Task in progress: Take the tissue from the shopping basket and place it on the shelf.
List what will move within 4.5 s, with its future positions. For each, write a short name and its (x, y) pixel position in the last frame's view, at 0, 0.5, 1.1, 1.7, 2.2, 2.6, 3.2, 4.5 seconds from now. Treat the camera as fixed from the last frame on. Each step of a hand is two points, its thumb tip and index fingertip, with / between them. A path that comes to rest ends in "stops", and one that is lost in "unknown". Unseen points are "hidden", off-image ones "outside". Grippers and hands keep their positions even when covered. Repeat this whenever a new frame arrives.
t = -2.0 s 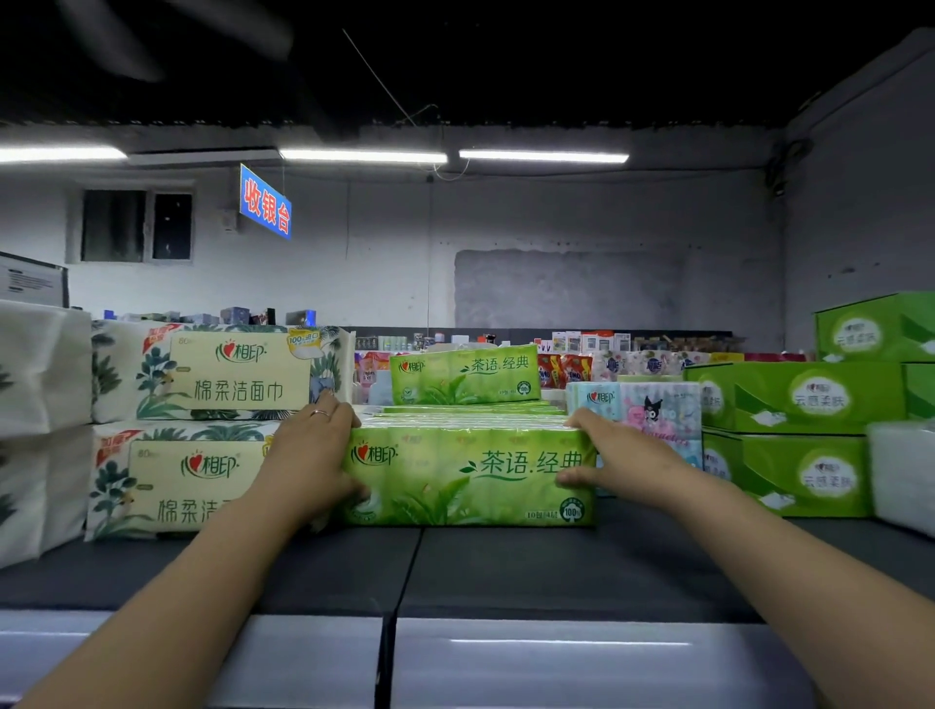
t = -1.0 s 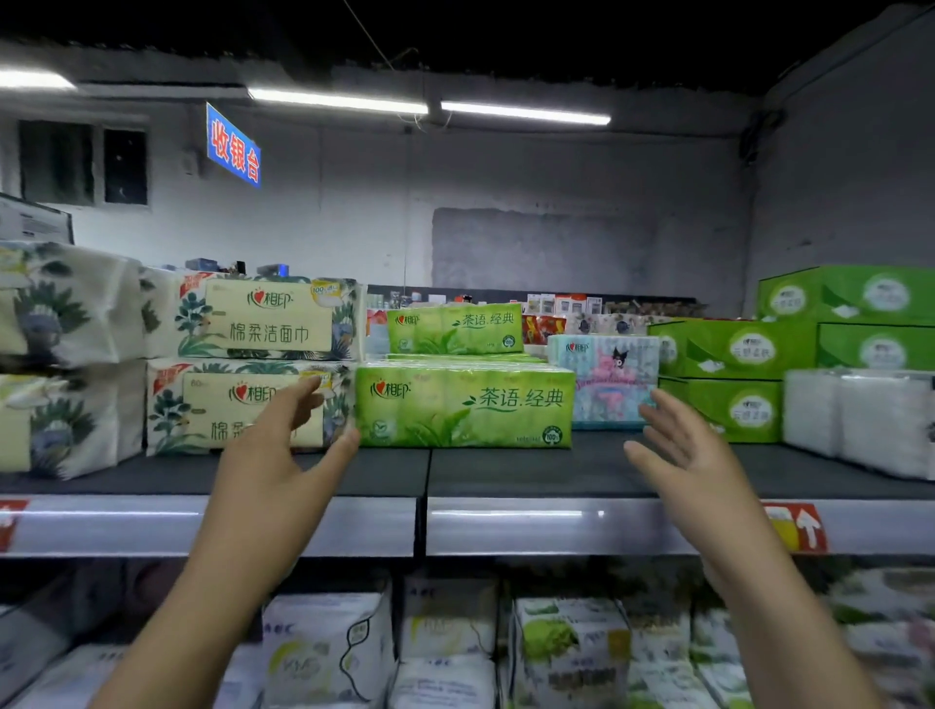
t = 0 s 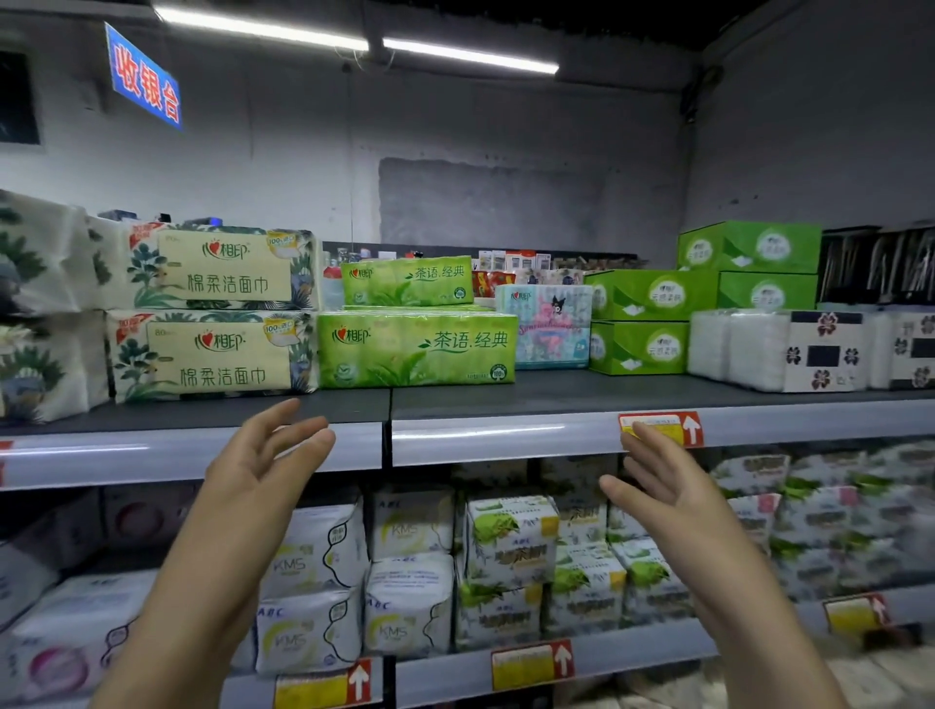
left hand: (329, 426)/(311, 390) (440, 515)/(405, 467) (232, 554)/(221, 496) (134, 602)/(121, 579) (141, 620)/(147, 587) (118, 640)/(138, 595) outside/(126, 691) outside
right hand: (596, 471)/(624, 408) (702, 534)/(707, 472) (619, 575)/(636, 506) (506, 591)/(532, 529) (510, 577)/(527, 534) (493, 593)/(516, 545) (445, 671)/(469, 616) outside

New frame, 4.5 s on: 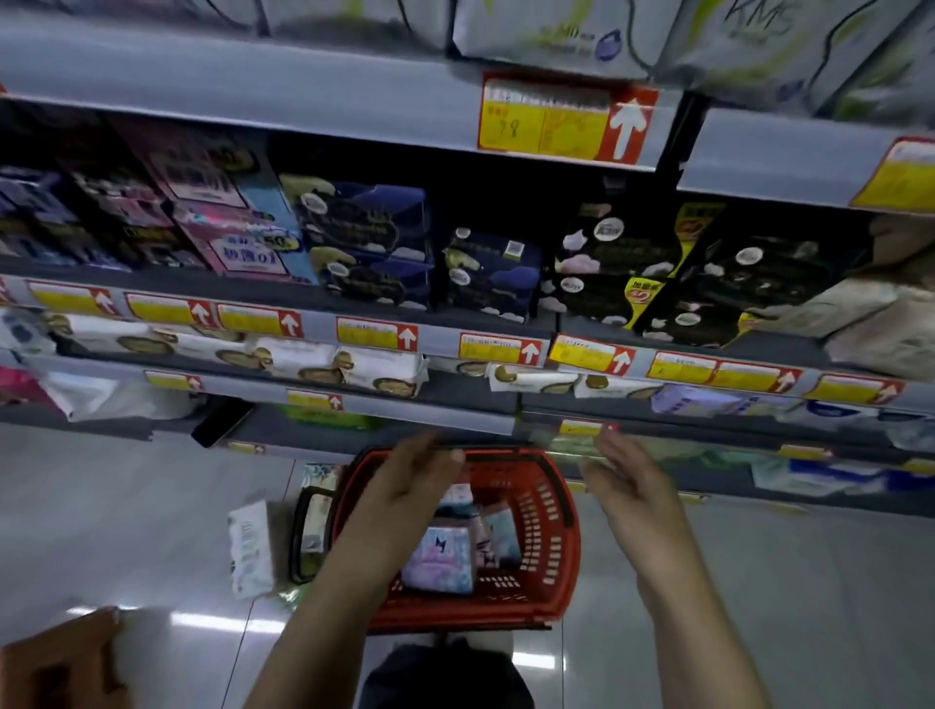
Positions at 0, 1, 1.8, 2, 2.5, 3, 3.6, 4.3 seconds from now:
pastel Sanrio tissue pack: (440, 557) (440, 557) (437, 553) (437, 553) (437, 555) (449, 545) (463, 525) (497, 540)
left hand: (454, 444)/(443, 423) (425, 539)/(412, 532) (409, 572)/(408, 563) (410, 582)/(401, 550) (411, 568)/(412, 551) (412, 548)/(410, 536) (427, 523)/(427, 496) (449, 539)/(447, 488)
right hand: (580, 457)/(592, 420) (474, 553)/(485, 539) (457, 567)/(474, 549) (453, 566)/(465, 550) (450, 563)/(462, 548) (474, 551)/(474, 544) (493, 525)/(487, 513) (545, 534)/(534, 520)

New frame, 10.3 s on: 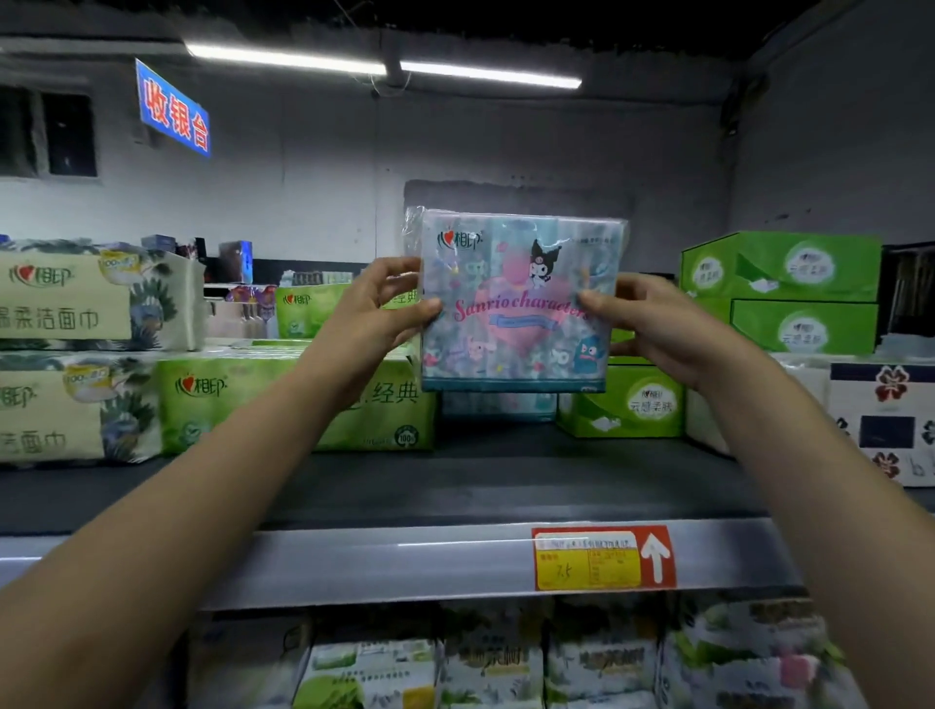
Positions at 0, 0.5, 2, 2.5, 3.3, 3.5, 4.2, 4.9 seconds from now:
pastel Sanrio tissue pack: (519, 301) (524, 298) (508, 295) (518, 305) (509, 324) (508, 328) (504, 356) (504, 373)
left hand: (436, 303)/(427, 269) (454, 290)/(442, 269) (449, 288)/(439, 270) (460, 304)/(448, 286) (453, 321)/(439, 301) (453, 326)/(439, 308) (460, 349)/(440, 353) (460, 354)/(445, 304)
right hand: (574, 297)/(564, 289) (570, 293)/(565, 288) (544, 296)/(544, 280) (554, 301)/(561, 271) (543, 323)/(554, 303) (541, 327)/(551, 312) (535, 354)/(552, 301) (535, 363)/(547, 313)

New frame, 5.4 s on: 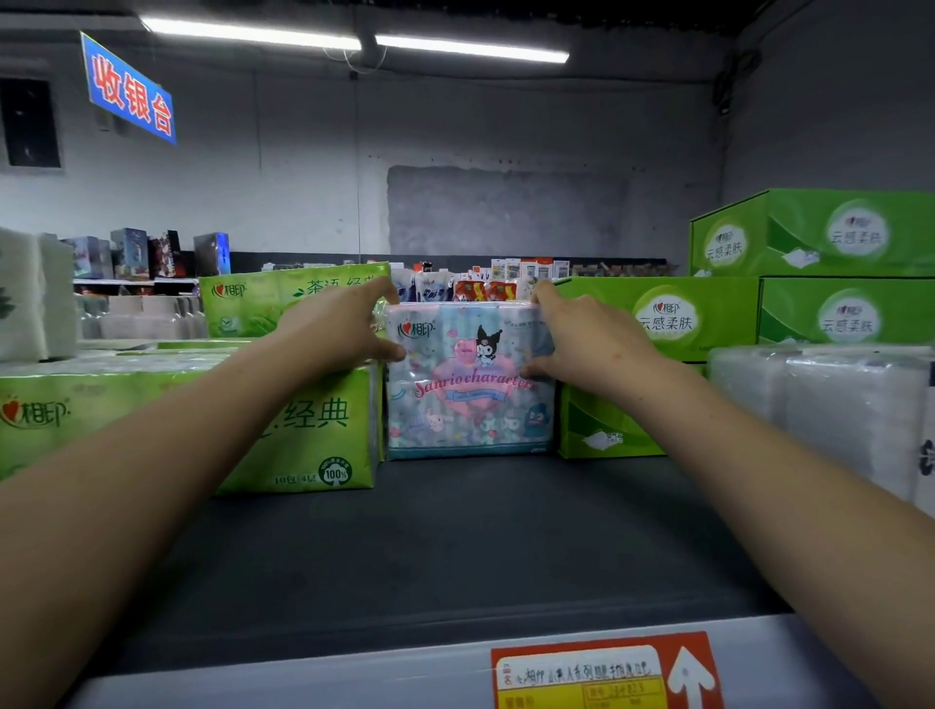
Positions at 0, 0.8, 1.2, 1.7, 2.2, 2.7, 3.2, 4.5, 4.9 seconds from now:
left hand: (411, 354)/(398, 299) (350, 248)/(342, 251) (334, 206)/(351, 174) (299, 258)/(327, 204) (94, 480)/(173, 359) unknown
right hand: (517, 365)/(534, 298) (496, 298)/(509, 247) (497, 268)/(523, 197) (578, 232)/(603, 152) outside/(827, 223) unknown

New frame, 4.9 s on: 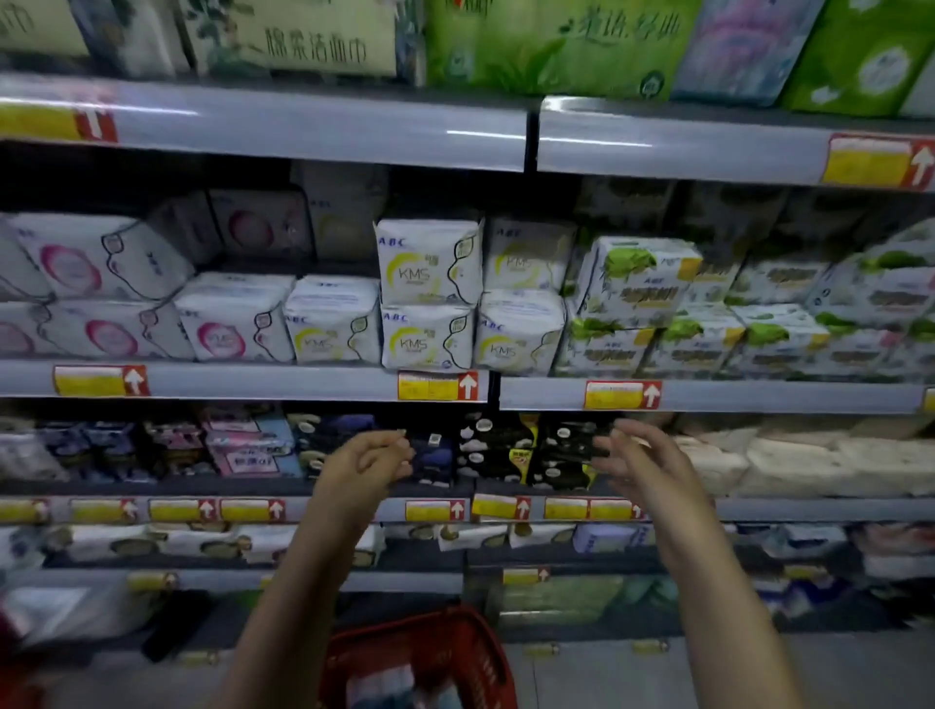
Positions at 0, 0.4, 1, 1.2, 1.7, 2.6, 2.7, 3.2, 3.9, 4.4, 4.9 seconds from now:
pastel Sanrio tissue pack: hidden outside outside outside outside outside outside outside outside (391, 680) (392, 643)
left hand: (408, 442)/(410, 441) (371, 530)/(378, 532) (384, 584)/(383, 583) (379, 625)/(380, 615) (385, 684)/(382, 679) outside outside outside outside (359, 676)/(349, 677) (344, 642)/(347, 639)
right hand: (611, 428)/(609, 419) (553, 502)/(552, 492) (525, 583)/(520, 573) (501, 603)/(499, 600) (477, 665)/(479, 661) outside outside outside (405, 685)/(411, 688) (420, 646)/(421, 645) (422, 600)/(426, 605)

